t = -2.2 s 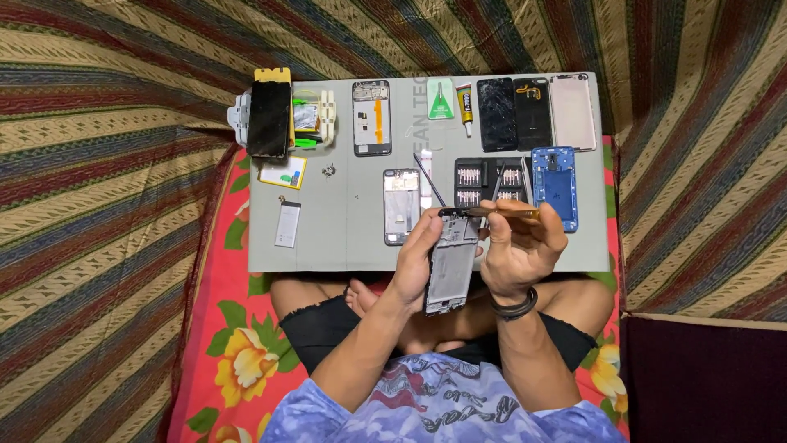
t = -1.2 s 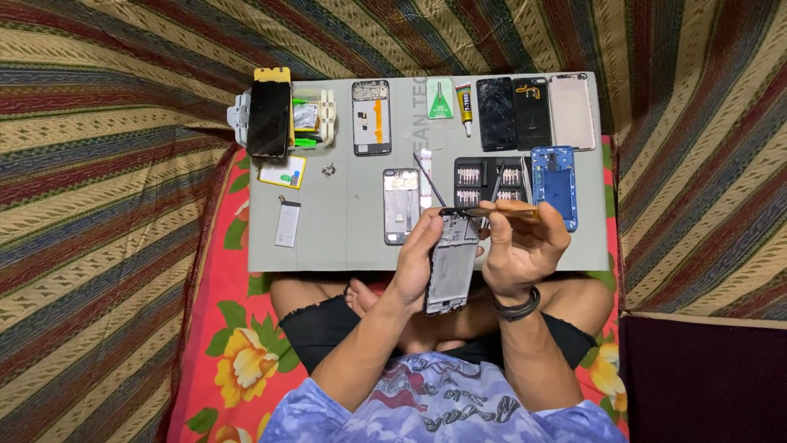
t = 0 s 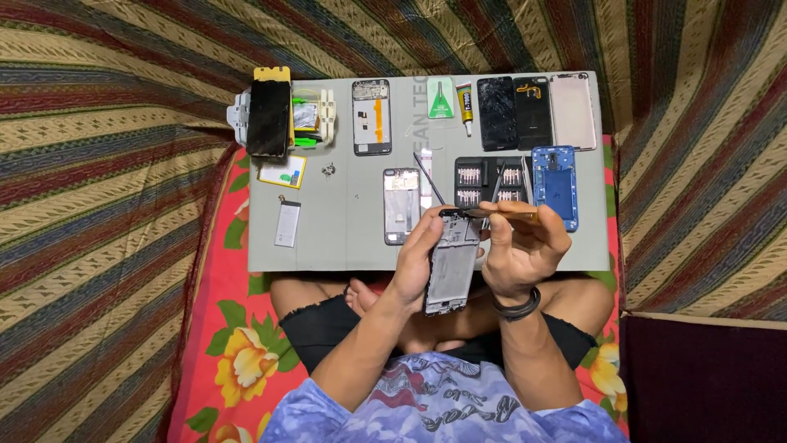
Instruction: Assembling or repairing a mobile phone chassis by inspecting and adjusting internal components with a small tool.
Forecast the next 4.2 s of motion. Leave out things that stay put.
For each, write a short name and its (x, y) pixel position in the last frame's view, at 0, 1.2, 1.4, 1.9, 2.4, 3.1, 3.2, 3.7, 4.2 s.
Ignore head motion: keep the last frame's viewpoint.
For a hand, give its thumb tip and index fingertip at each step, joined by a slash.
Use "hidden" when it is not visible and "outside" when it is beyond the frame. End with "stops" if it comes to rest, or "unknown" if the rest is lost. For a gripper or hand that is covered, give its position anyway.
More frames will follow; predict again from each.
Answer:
grey phone chassis with black rim: (454, 261) (455, 263) (453, 261) (444, 247) (439, 243) (416, 207) (416, 205) (429, 185) (425, 186)
screwdriver with amber handle: (503, 214) (505, 216) (510, 215) (536, 209) (527, 208) (472, 233) stops
left hand: (437, 217)/(458, 209) (439, 218)/(461, 210) (436, 214)/(460, 204) (413, 198)/(448, 186) (405, 194)/(439, 180) (369, 166)/(396, 138) (368, 164)/(398, 136) (454, 221)/(429, 181) (451, 208)/(428, 180)
right hand: (494, 216)/(547, 207) (496, 216)/(547, 206) (513, 214)/(571, 207) (540, 211)/(595, 198) (536, 203)/(580, 182) (461, 243)/(462, 221) (456, 245)/(461, 222) (458, 235)/(467, 219) (455, 233)/(464, 216)

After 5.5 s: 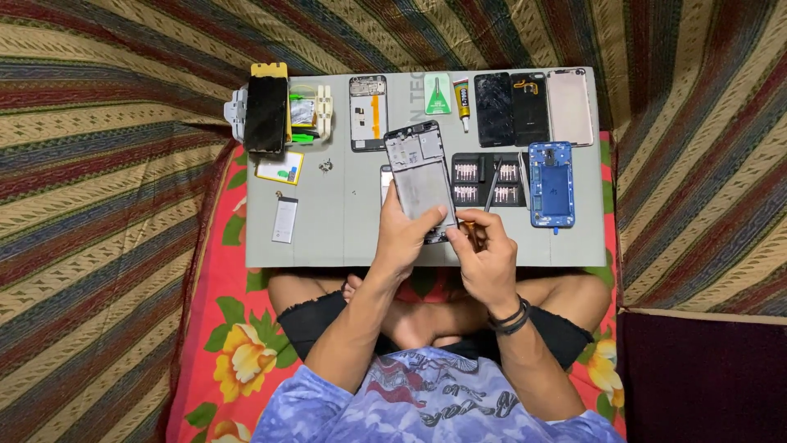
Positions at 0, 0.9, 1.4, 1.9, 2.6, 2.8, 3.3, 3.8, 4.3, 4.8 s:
grey phone chassis with black rim: (422, 182) (420, 182) (421, 183) (419, 182) (423, 182) (425, 182) (426, 181) (459, 173) (457, 172) (448, 175)
screwdriver with amber handle: (467, 228) (467, 229) (467, 228) (466, 228) (468, 229) (469, 228) (472, 226) (497, 219) (495, 218) (489, 221)
left hand: (452, 211)/(427, 184) (447, 210)/(427, 182) (447, 210)/(429, 182) (447, 206)/(427, 184) (445, 206)/(431, 183) (447, 219)/(431, 186) (431, 210)/(429, 181) (395, 187)/(402, 181) (411, 196)/(410, 197) (466, 238)/(461, 189)
right hand: (453, 229)/(459, 216) (451, 229)/(458, 217) (450, 230)/(459, 216) (448, 231)/(456, 217) (451, 231)/(460, 217) (454, 229)/(462, 216) (456, 228)/(464, 213) (480, 220)/(491, 205) (477, 219)/(488, 205) (473, 223)/(483, 209)

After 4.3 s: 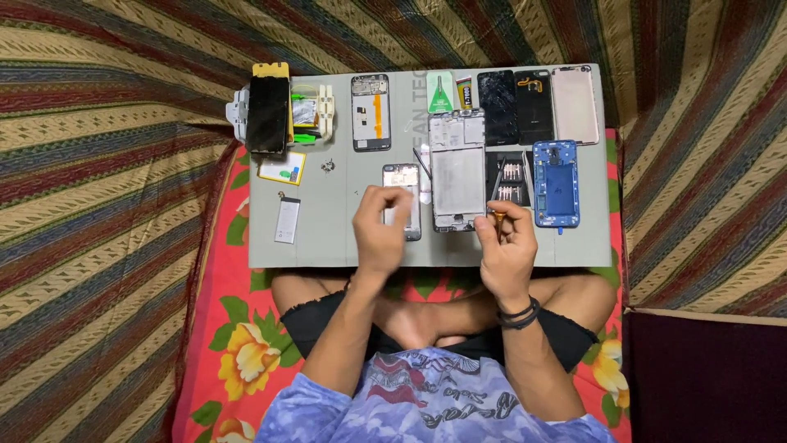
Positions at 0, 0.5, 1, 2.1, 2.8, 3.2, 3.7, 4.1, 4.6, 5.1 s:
grey phone chassis with black rim: (459, 171) (449, 175) (450, 175) (447, 175) (446, 176) (448, 176) (443, 175) (448, 173) (448, 175) (446, 180)
left hand: (412, 196)/(411, 197) (468, 238)/(462, 189) (464, 237)/(456, 207) (465, 236)/(456, 192) (463, 238)/(455, 205) (463, 238)/(458, 198) (458, 236)/(449, 209) (456, 233)/(451, 205) (465, 235)/(454, 199) (464, 233)/(456, 192)
right hand: (479, 218)/(490, 204) (474, 223)/(485, 208) (475, 222)/(485, 207) (473, 223)/(481, 208) (471, 224)/(477, 211) (470, 224)/(474, 212) (467, 224)/(474, 209) (465, 225)/(478, 192) stops

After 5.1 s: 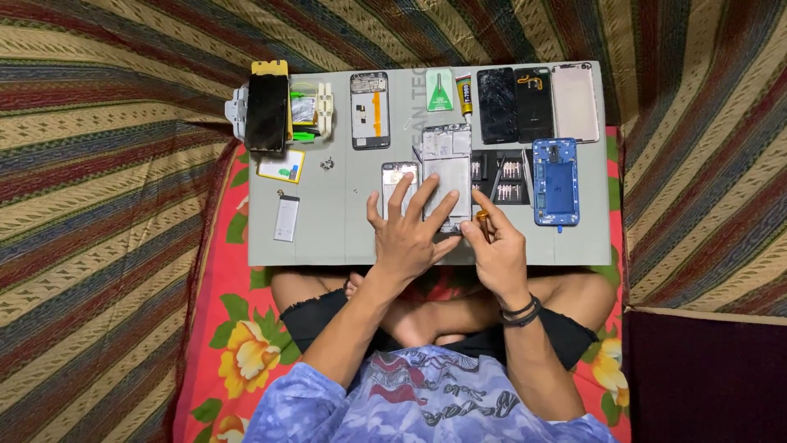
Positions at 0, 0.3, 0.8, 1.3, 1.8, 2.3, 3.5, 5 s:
left hand: (465, 231)/(456, 191) (462, 231)/(455, 190) (458, 232)/(450, 203) (460, 232)/(441, 203) (454, 233)/(448, 213) (457, 231)/(437, 204) (402, 201)/(406, 201) (325, 149)/(322, 154)

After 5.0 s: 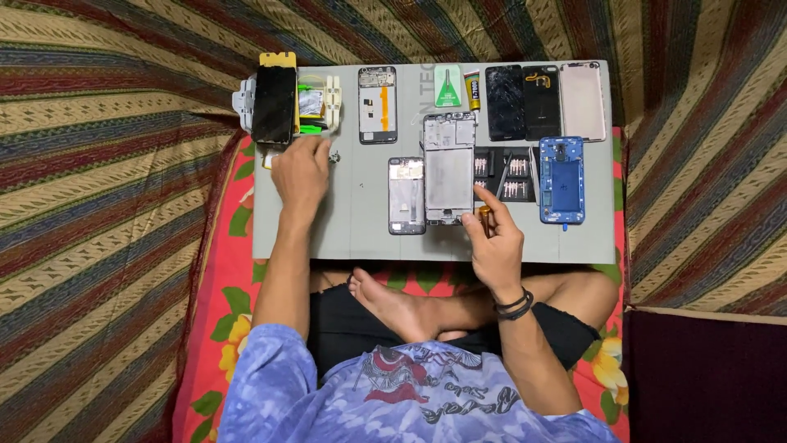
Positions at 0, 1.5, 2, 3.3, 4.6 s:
grey phone chassis with black rim: (449, 169) (420, 193) (421, 198) (422, 194) (425, 190)
left hand: (327, 143)/(324, 148) (433, 229)/(441, 226) (427, 239)/(433, 230) (424, 237)/(425, 227) (422, 237)/(415, 222)

